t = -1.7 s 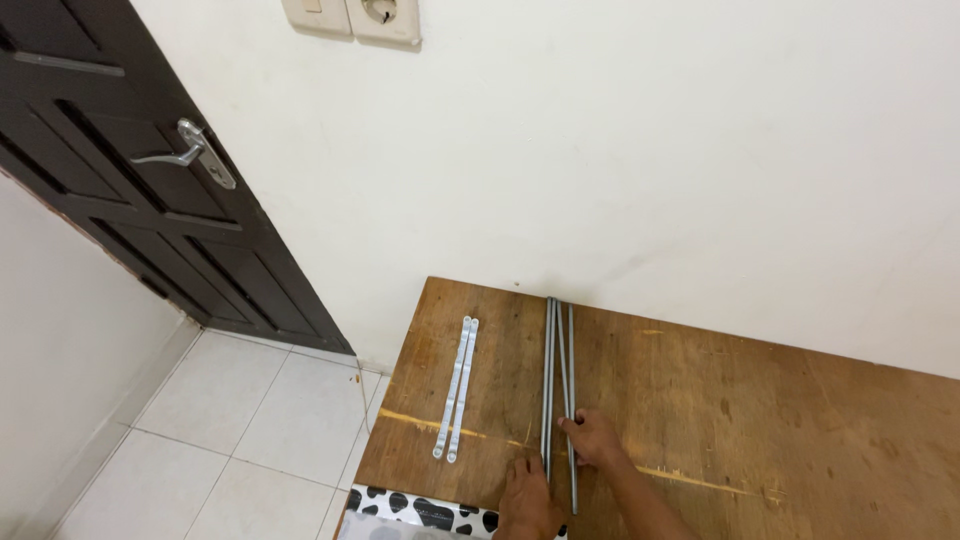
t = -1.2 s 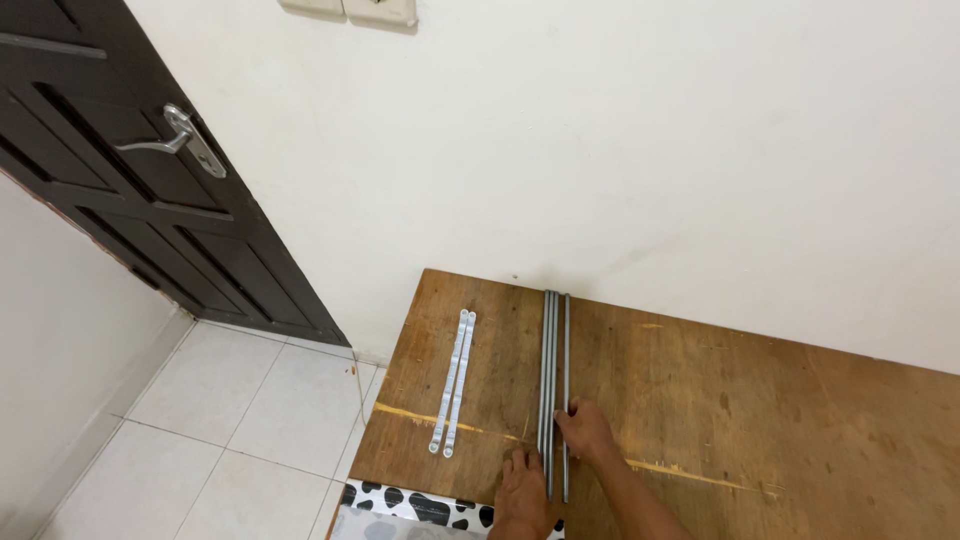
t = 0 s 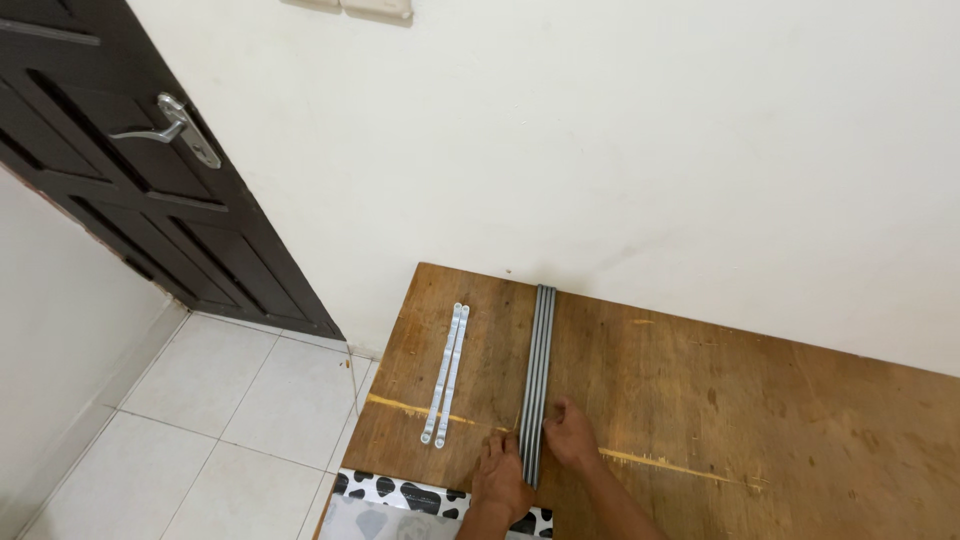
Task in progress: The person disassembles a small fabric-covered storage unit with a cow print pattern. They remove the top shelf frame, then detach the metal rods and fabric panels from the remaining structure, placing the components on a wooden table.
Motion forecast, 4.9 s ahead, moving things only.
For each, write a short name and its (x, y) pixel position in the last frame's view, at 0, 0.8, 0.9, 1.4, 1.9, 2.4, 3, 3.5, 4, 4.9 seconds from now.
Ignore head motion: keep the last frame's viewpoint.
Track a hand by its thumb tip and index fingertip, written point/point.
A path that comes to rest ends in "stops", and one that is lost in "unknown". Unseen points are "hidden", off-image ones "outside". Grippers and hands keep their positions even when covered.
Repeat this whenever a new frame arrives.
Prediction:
gray metal rod: (543, 386) (556, 367) (556, 367) hidden hidden hidden hidden hidden hidden hidden
left hand: (525, 490)/(509, 433) (433, 539)/(425, 514) outside/(404, 539) outside outside unknown
right hand: (549, 421)/(557, 403) (513, 445)/(522, 428) (502, 453)/(511, 436) (323, 468)/(332, 438) outside outside outside outside outside outside

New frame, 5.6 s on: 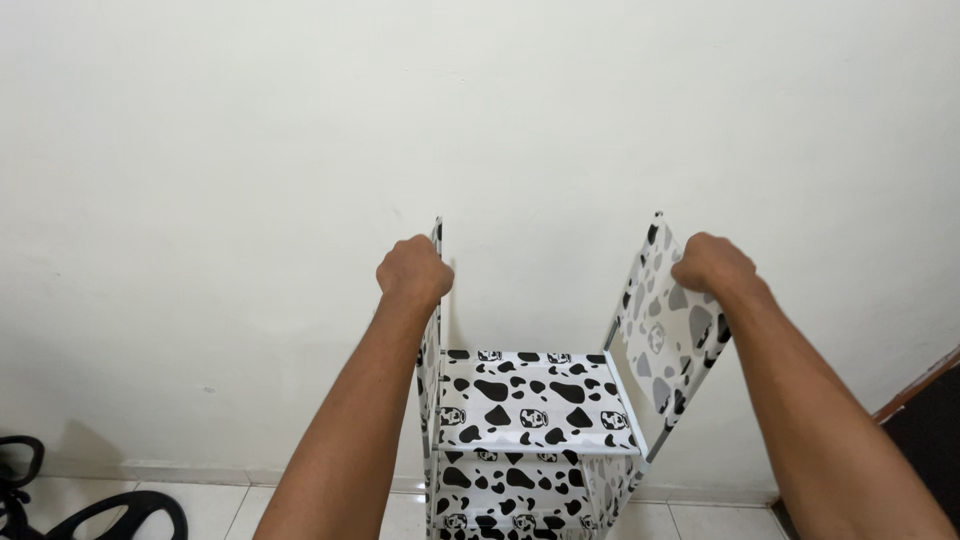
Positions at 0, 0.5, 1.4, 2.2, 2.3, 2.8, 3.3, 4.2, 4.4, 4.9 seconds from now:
cow print fabric side panel: (430, 337) (432, 274) (528, 235) (521, 326) (524, 327) (577, 326) (584, 329) (736, 426) (834, 492) outside
cow print fabric side panel: (670, 322) (720, 261) (646, 282) (592, 346) (594, 344) (593, 330) (596, 339) (762, 456) (891, 539) outside
left hand: (434, 276)/(429, 274) (437, 168)/(436, 162) (569, 150)/(577, 143) (607, 258)/(567, 261) (600, 278)/(567, 270) (545, 277)/(550, 264) (550, 274)/(558, 253) (694, 321)/(692, 312) (783, 371)/(781, 361) outside
right hand: (688, 273)/(693, 271) (727, 192)/(737, 197) (645, 227)/(639, 214) (623, 259)/(624, 273) (618, 268)/(626, 275) (615, 262)/(623, 254) (699, 296)/(700, 306) (889, 450)/(885, 437) outside outside

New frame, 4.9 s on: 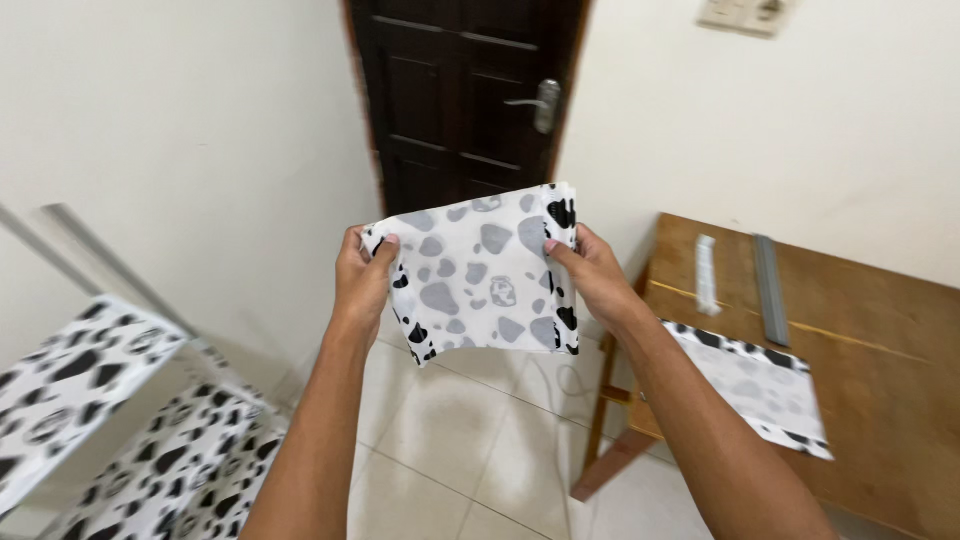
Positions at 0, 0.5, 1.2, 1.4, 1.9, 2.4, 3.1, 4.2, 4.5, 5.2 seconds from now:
cow print fabric side panel: (477, 274) (667, 232) (710, 353) (728, 370) (735, 365) (730, 359) (727, 353) (736, 351) (716, 356) hidden
cow print fabric side panel: (483, 276) (674, 235) (716, 355) (734, 372) (740, 366) (734, 361) (731, 355) (740, 352) (719, 355) hidden
left hand: (393, 235)/(387, 228) (585, 239)/(585, 228) (653, 315)/(650, 318) (669, 327)/(659, 325) (684, 327)/(668, 325) (685, 325)/(664, 317) (679, 328)/(663, 321) (674, 306)/(651, 299) (624, 309)/(602, 306) (297, 507)/(281, 519)
right hand: (547, 242)/(543, 238) (721, 222)/(711, 218) (773, 333)/(769, 336) (789, 347)/(786, 351) (788, 354)/(788, 358) (775, 353)/(784, 352) (783, 360)/(789, 354) (750, 312)/(765, 295) (686, 285)/(688, 267) (399, 339)/(391, 316)

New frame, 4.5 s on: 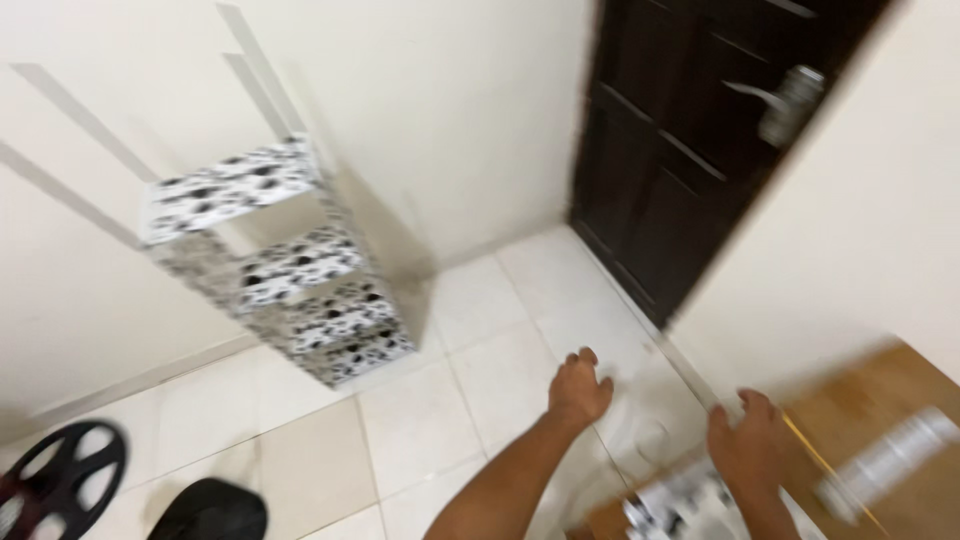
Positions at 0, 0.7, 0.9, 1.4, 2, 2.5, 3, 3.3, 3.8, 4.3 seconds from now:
gray metal rod: (67, 195) (67, 195) (67, 195) (67, 195) (74, 223) (86, 217) (87, 218) (81, 219) (83, 207) (63, 159)
left hand: (607, 382)/(591, 363) (225, 339)/(216, 339) (143, 320)/(136, 322) (101, 280)/(93, 284) (103, 262)/(104, 263) (115, 264)/(115, 269) (117, 266)/(117, 270) (119, 262)/(123, 271) (117, 261)/(118, 270) (106, 256)/(93, 258)
right hand: (717, 410)/(742, 392) (351, 270)/(363, 248) (264, 238)/(273, 217) (50, 205)/(63, 195) outside outside outside outside outside outside

